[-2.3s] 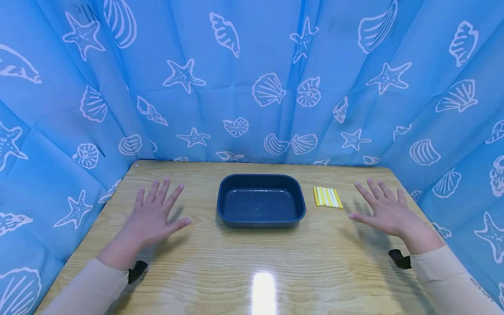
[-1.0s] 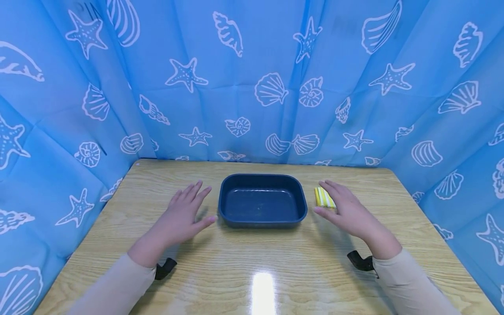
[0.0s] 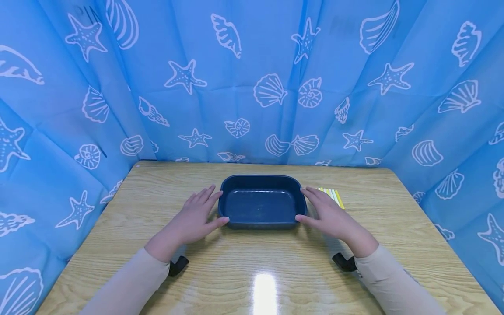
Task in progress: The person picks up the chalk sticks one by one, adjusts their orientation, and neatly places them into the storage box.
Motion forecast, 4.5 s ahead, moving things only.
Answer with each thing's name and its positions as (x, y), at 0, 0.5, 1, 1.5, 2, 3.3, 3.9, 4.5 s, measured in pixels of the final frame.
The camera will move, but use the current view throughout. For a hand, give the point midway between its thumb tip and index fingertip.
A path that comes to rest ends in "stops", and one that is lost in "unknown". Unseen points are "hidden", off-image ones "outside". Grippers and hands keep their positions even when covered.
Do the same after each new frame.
right hand: (298, 203) (295, 205) (296, 205) (297, 202) (310, 199) (337, 189) (340, 195) (340, 197)

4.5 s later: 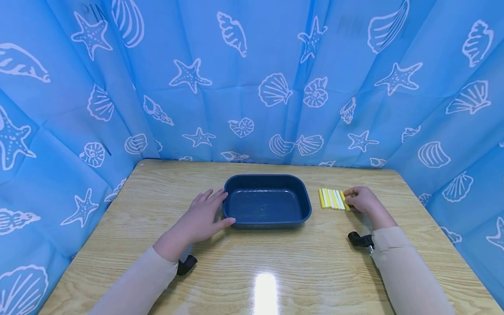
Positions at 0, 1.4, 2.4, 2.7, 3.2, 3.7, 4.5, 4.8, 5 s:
bright yellow chalk stick: (346, 200) (348, 200) (338, 186) (332, 183) (314, 179) (289, 179) (260, 188) (255, 197) (253, 199)
right hand: (344, 198) (346, 198) (337, 182) (332, 179) (311, 177) (285, 177) (256, 188) (251, 198) (249, 200)

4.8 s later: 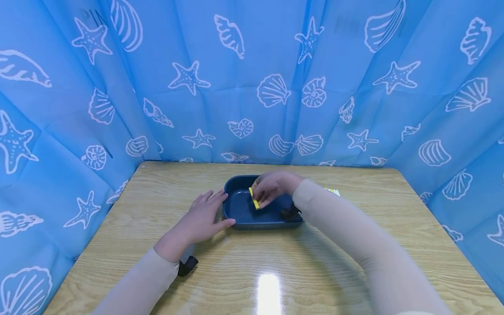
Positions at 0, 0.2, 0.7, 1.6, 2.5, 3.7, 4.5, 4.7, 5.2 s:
bright yellow chalk stick: (254, 198) (252, 199) (249, 203) (238, 206) stops
right hand: (250, 198) (248, 200) (245, 204) (244, 205) (251, 195) (289, 189) (311, 194) (316, 194) (328, 192)

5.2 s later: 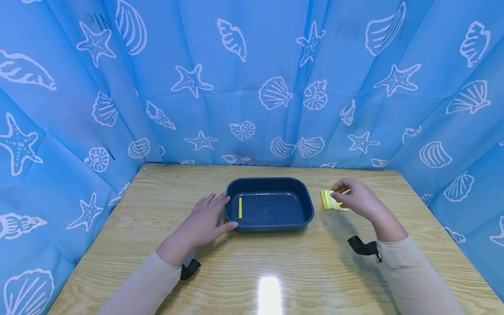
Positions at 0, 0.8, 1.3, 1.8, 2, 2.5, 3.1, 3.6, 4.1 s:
pale yellow chalk stick: hidden (344, 201) (343, 201) (345, 201) (345, 201) (346, 202) (346, 198) (340, 190) (327, 185)
right hand: (330, 193) (342, 194) (341, 198) (342, 198) (342, 198) (343, 200) (343, 194) (337, 185) (323, 182)

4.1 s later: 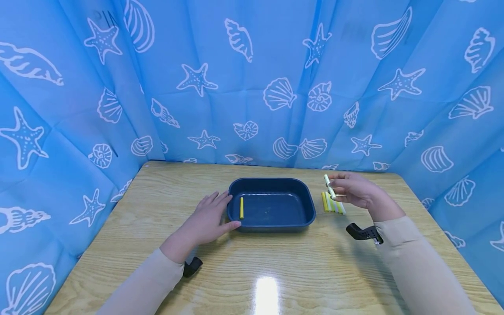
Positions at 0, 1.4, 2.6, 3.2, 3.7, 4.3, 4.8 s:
pale yellow chalk stick: (330, 186) (282, 181) (253, 202) (250, 205) (248, 207) stops
right hand: (326, 183) (278, 177) (249, 201) (246, 205) (244, 207) (246, 205) (258, 194)

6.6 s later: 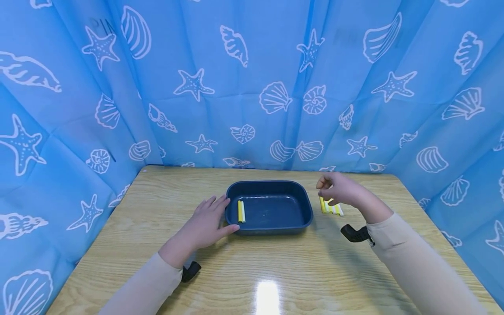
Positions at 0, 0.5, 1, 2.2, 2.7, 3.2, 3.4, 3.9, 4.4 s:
white chalk stick: (340, 209) (340, 209) (340, 209) (340, 206) (341, 206) (342, 200) (338, 197) (328, 190) (307, 186)
right hand: (317, 192) (331, 198) (337, 201) (338, 202) (338, 204) (339, 197) (336, 194) (324, 185) (305, 182)

